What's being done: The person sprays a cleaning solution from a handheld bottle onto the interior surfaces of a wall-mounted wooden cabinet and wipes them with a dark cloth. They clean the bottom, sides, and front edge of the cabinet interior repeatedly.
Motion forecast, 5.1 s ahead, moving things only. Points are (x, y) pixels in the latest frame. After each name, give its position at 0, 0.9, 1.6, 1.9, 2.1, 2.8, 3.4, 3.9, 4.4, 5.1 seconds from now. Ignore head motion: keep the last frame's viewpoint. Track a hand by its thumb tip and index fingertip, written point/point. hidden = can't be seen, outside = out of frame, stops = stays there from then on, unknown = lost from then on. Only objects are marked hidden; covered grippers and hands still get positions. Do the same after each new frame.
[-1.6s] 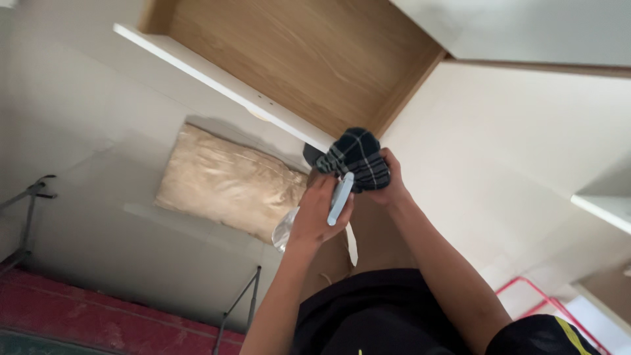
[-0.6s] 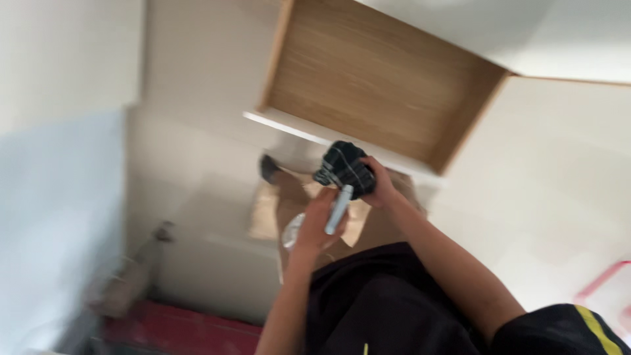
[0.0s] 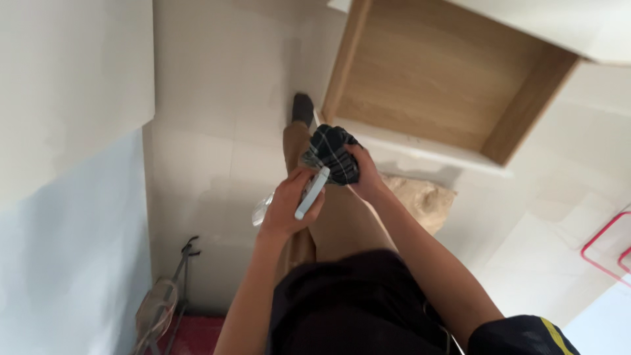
clear spray bottle with pale blue head: (291, 202) (212, 133) (207, 128) (209, 131) (208, 130) (211, 131) (266, 165) (301, 176) (290, 178) (317, 173)
dark plaid cloth: (333, 154) (333, 1) (324, 29) (323, 62) (327, 17) (307, 78) (338, 146) (340, 161) (291, 149) (316, 158)
left hand: (320, 191)/(317, 177) (241, 128)/(243, 113) (237, 124)/(240, 111) (240, 129)/(243, 113) (239, 130)/(242, 113) (241, 135)/(244, 119) (297, 178)/(302, 159) (330, 180)/(331, 166) (311, 173)/(310, 160) (336, 172)/(335, 160)
right hand: (348, 146)/(339, 145) (320, 40)/(326, 32) (310, 64)/(314, 51) (320, 86)/(321, 77) (314, 54)/(320, 49) (296, 104)/(299, 99) (362, 141)/(341, 132) (362, 159)/(343, 148) (312, 148)/(298, 138) (336, 162)/(328, 148)

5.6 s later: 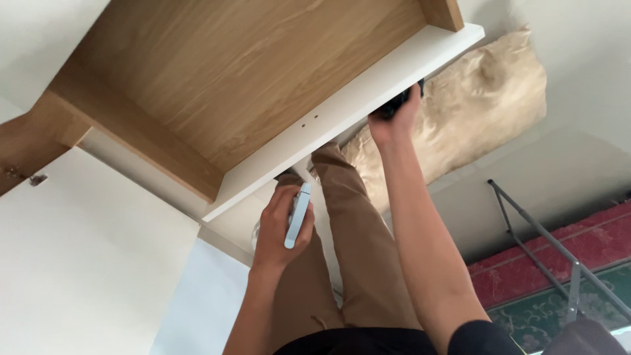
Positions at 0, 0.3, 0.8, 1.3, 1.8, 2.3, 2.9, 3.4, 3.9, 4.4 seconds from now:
clear spray bottle with pale blue head: (284, 223) (288, 219) (286, 214) (269, 241) (230, 275) (239, 290) (220, 275) (217, 265) (221, 266) (236, 261)
dark plaid cloth: (394, 103) (348, 135) (396, 104) (344, 154) (275, 177) (275, 107) (196, 180) (193, 170) (246, 152) (205, 175)
left hand: (309, 208)/(304, 192) (313, 205)/(308, 190) (311, 198)/(307, 186) (294, 225)/(289, 208) (245, 259)/(239, 246) (241, 274)/(237, 266) (214, 258)/(210, 252) (212, 247)/(209, 242) (217, 248)/(213, 242) (233, 244)/(228, 237)
right hand: (414, 82)/(394, 73) (363, 110)/(347, 105) (413, 84)/(397, 74) (371, 144)/(349, 143) (287, 162)/(272, 161) (266, 112)/(280, 101) (193, 187)/(202, 174) (192, 177)/(198, 166) (240, 160)/(249, 144) (205, 183)/(210, 167)

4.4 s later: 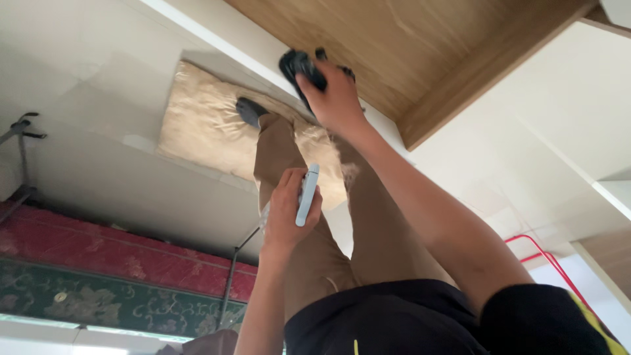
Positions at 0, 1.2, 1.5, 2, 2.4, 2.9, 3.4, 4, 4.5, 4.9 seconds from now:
clear spray bottle with pale blue head: (292, 205) (293, 207) (306, 205) (342, 220) (359, 229) (375, 221) (363, 208) (320, 210) (321, 225) (329, 226)
dark plaid cloth: (307, 73) (363, 129) (333, 94) (409, 71) (442, 34) (442, 131) (400, 132) (332, 118) (397, 4) (353, 77)
left hand: (316, 191)/(310, 176) (319, 194)/(313, 175) (326, 191)/(320, 171) (361, 206)/(350, 188) (372, 212)/(364, 200) (403, 207)/(390, 187) (394, 187)/(380, 170) (337, 193)/(324, 175) (338, 208)/(329, 195) (346, 210)/(338, 197)
right hand: (305, 82)/(314, 72) (352, 125)/(362, 123) (328, 100)/(337, 87) (411, 89)/(422, 71) (416, 76)/(432, 55) (455, 101)/(426, 110) (422, 102)/(393, 113) (339, 104)/(323, 107) outside (364, 56)/(352, 66)

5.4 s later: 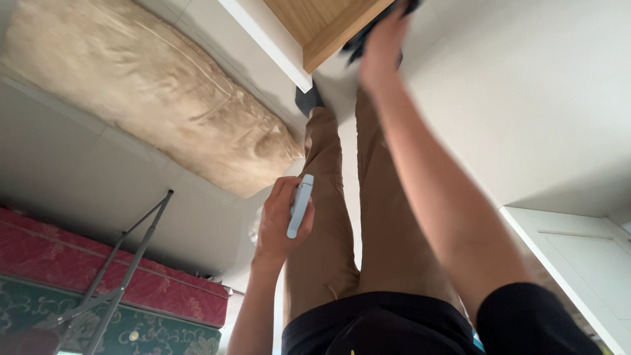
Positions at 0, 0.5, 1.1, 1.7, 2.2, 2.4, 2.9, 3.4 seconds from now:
clear spray bottle with pale blue head: (285, 214) (293, 231) (446, 261) (425, 187) (218, 138) (135, 117) (21, 42) outside
dark plaid cloth: (373, 30) (338, 113) (517, 133) (496, 25) outside outside outside (299, 5)
left hand: (307, 200)/(303, 183) (318, 214)/(313, 195) (493, 236)/(499, 210) (495, 134)/(482, 105) (260, 91)/(249, 58) (183, 76)/(171, 32) (82, 35)/outside outside
right hand: (399, 9)/(386, 4) (356, 93)/(340, 92) (544, 102)/(507, 111) outside outside outside outside outside/(302, 17)

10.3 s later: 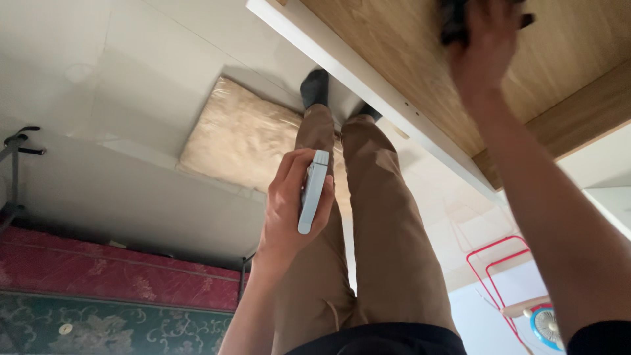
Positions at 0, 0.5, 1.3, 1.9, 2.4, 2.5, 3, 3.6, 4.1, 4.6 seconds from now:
clear spray bottle with pale blue head: (304, 197) (310, 205) (405, 229) (441, 243) (452, 237) (449, 237) (397, 235) (363, 229) stops
dark plaid cloth: (468, 18) (320, 6) (472, 154) (449, 125) (487, 177) (487, 175) (430, 117) (397, 77) (531, 189) (453, 137)
left hand: (328, 178)/(318, 155) (338, 187)/(329, 167) (425, 216)/(421, 198) (458, 229)/(454, 212) (469, 222)/(470, 202) (463, 221)/(464, 201) (412, 217)/(409, 198) (377, 210)/(376, 192) (381, 214)/(382, 198) (382, 216)/(382, 200)
right hand: (462, 41)/outside (350, 31)/outside (470, 156)/(470, 153) (446, 152)/(446, 122) (481, 198)/(490, 177) (481, 197)/(488, 178) (428, 146)/(421, 119) (400, 102)/(416, 71) (511, 195)/(522, 191) (477, 138)/(473, 122)

